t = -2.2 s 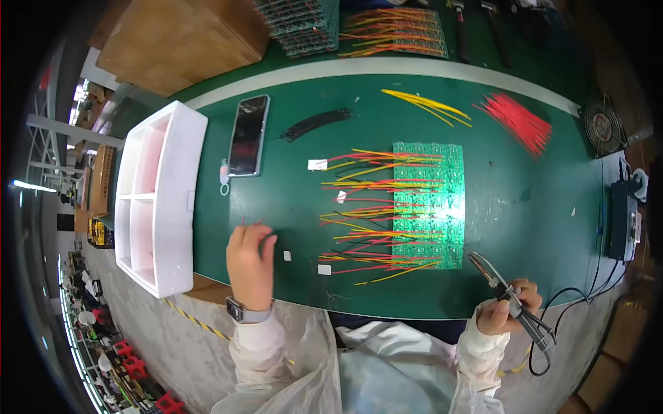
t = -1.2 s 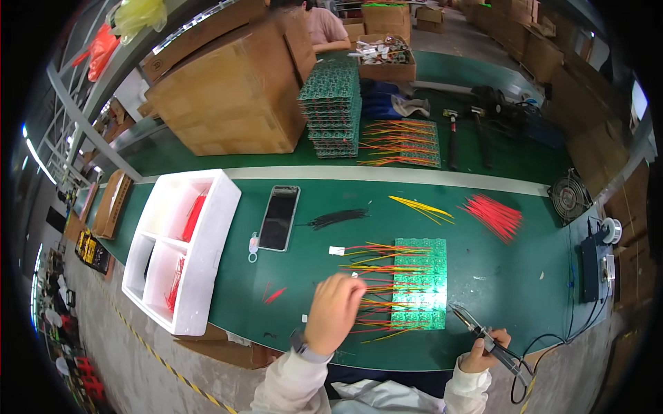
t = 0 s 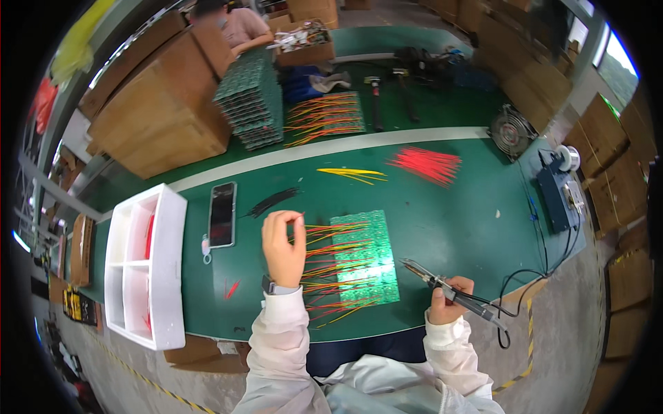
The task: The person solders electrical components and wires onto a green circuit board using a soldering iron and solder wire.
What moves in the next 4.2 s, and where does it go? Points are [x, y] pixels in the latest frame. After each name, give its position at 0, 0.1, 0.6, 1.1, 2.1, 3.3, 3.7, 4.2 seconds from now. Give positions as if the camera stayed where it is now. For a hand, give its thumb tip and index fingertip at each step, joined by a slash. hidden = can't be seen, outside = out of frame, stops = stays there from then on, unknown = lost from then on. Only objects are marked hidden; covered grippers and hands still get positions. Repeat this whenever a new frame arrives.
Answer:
soldering iron with solder feeder: [448, 290] [452, 290] [456, 288] [463, 288] [435, 257] [426, 255] stops
short red wire: [302, 214] [304, 212] [310, 216] [333, 226] [381, 235] hidden hidden [379, 235]
left hand: [299, 220]/[296, 218] [300, 220]/[298, 216] [305, 223]/[302, 220] [321, 232]/[318, 226] [370, 240]/[372, 232] unknown
right hand: [434, 288]/[451, 281] [438, 288]/[454, 281] [447, 290]/[463, 285] [453, 292]/[470, 286] [420, 263]/[446, 255] [414, 262]/[441, 252] stops

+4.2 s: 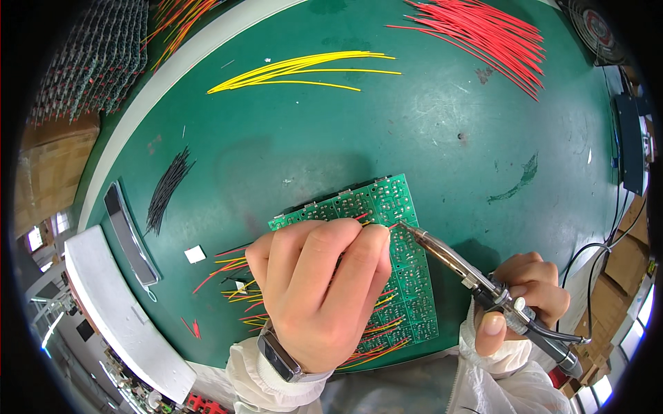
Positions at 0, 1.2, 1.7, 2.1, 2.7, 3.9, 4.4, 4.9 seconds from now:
soldering iron with solder feeder: [495, 296] [518, 280] [513, 291] [518, 301] [508, 307] [502, 311] stops
short red wire: [393, 226] [374, 221] stops
short red wire: hidden [188, 325] [178, 318] [407, 271] [406, 254] stops
left hand: [363, 244]/[378, 237] [191, 333]/[184, 330] [179, 323]/[181, 325] [377, 274]/[388, 277] [374, 265]/[389, 264] [373, 267]/[394, 267] unknown
right hand: [469, 318]/[520, 294] [512, 308]/[542, 276] [500, 307]/[534, 277] [503, 333]/[541, 294] [493, 336]/[536, 305] [485, 336]/[530, 306] stops

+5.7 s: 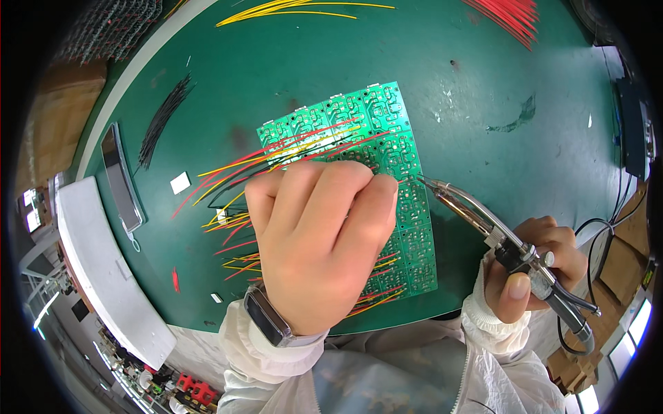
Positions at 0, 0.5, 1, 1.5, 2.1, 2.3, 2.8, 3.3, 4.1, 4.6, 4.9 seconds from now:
soldering iron with solder feeder: [514, 255] [524, 249] [522, 241] [518, 248] [519, 250] [515, 253] [517, 257] [514, 255] [507, 258] stops
green circuit board with wires: [357, 191] [357, 191] [357, 191] [357, 191] [357, 191] [357, 191] [345, 181] stops
short red wire: [401, 182] [374, 190] stops
short red wire: hidden hidden [177, 270] [168, 271] hidden hidden hidden [399, 241] [400, 201] stops
left hand: [365, 197]/[382, 191] [180, 263]/[169, 257] [173, 274]/[170, 277] [167, 274]/[166, 278] [319, 359]/[322, 345] [405, 339]/[423, 333] [420, 311]/[438, 304] [379, 263]/[392, 243] [379, 217]/[381, 208] [375, 212]/[370, 205] [375, 211]/[370, 204]
right hand: [498, 285]/[542, 255] [522, 280]/[546, 244] [523, 267]/[544, 233] [516, 279]/[543, 241] [509, 278]/[545, 248] [501, 282]/[540, 249] [499, 283]/[541, 253] [495, 281]/[539, 252] [490, 285]/[537, 252] stops

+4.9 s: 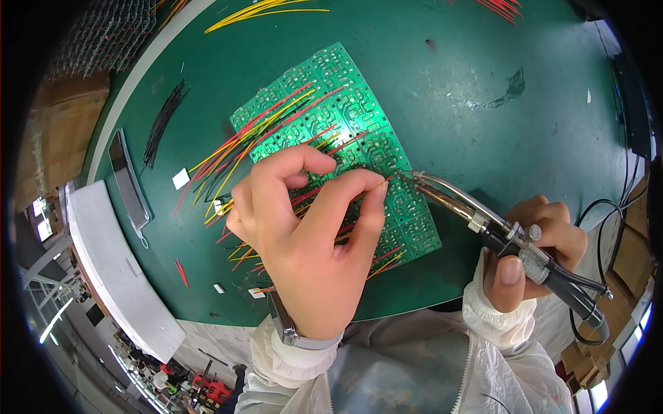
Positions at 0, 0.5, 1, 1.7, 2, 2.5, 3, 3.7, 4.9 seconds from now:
soldering iron with solder feeder: [503, 238] [501, 238] [499, 239] [498, 243] [498, 239] [508, 244] [560, 210] [540, 222] [510, 279]
short red wire: [390, 178] [389, 178] [389, 178] [391, 179] [389, 176] [390, 178] [368, 195] stops
short red wire: hidden hidden hidden hidden hidden hidden hidden [173, 269] [404, 221]
left hand: [366, 193]/[359, 185] [366, 194]/[359, 187] [365, 195]/[360, 186] [371, 194]/[364, 189] [366, 194]/[362, 185] [367, 195]/[368, 186] [236, 249]/[222, 238] [180, 268]/[179, 268] [382, 229]/[382, 225]
right hand: [488, 265]/[538, 231] [486, 267]/[537, 230] [483, 268]/[535, 233] [482, 273]/[533, 241] [485, 270]/[534, 234] [496, 282]/[542, 241] [565, 230]/[577, 212] [540, 252]/[559, 216] [492, 306]/[536, 280]

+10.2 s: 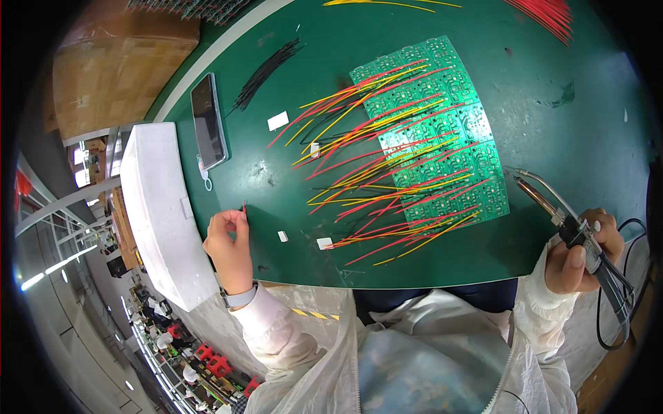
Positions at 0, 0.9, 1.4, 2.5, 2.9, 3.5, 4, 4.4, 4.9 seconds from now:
soldering iron with solder feeder: [575, 232] [570, 264] [564, 270] [555, 273] [554, 274] [552, 276] [548, 280] [548, 282] [551, 284]
short red wire: [243, 210] [480, 230] [483, 220] stops
left hand: [241, 217]/[237, 218] [454, 241]/[468, 231] [459, 226]/[470, 220] [455, 229]/[472, 222] stops
right hand: [574, 248]/[592, 232] [555, 281]/[590, 265] [551, 287]/[584, 272] [543, 294]/[575, 274] unknown

